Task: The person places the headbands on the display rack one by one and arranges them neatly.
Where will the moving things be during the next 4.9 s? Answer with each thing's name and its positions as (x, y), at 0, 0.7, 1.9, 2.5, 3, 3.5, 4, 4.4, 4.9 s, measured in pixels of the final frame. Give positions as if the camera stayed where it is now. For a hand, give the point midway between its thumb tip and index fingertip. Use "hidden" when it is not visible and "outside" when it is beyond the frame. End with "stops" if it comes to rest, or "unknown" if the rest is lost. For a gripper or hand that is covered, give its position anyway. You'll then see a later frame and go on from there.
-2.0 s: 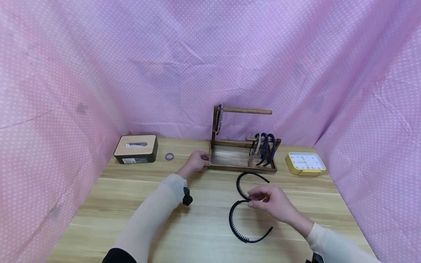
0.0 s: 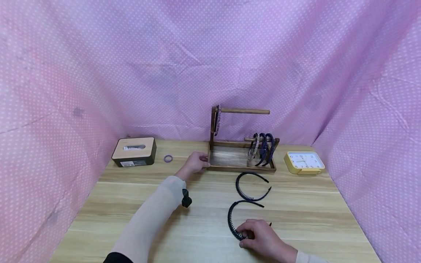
black toothed headband: (230, 217) (248, 203) (295, 110) (276, 103) (257, 102) (239, 106) (228, 111) stops
right hand: (237, 242) (251, 225) (295, 128) (276, 116) (256, 113) (237, 115) (226, 119) (223, 120) (223, 120)

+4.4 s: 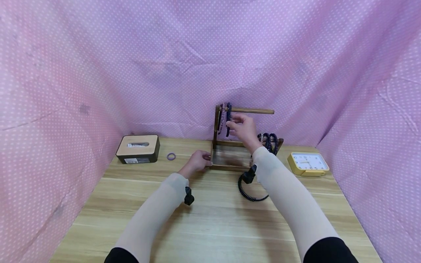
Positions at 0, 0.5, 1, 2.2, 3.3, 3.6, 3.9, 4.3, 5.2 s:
black toothed headband: (240, 186) (240, 186) (240, 186) (240, 186) (240, 185) (239, 185) (238, 184) (242, 180) (278, 154)
right hand: (227, 119) (227, 119) (232, 121) (249, 194) (246, 200) (246, 202) (247, 200) (251, 195) (282, 165)

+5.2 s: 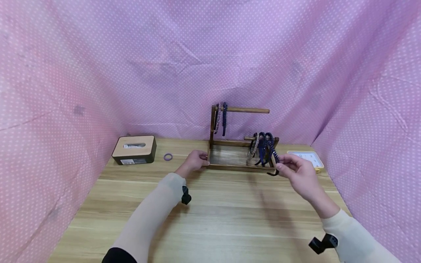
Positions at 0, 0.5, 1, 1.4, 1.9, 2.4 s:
black toothed headband: (274, 152) (293, 117) (289, 106) (274, 104) (256, 107) (243, 107)
right hand: (277, 163) (293, 135) (288, 119) (274, 116) (256, 117) (243, 116)

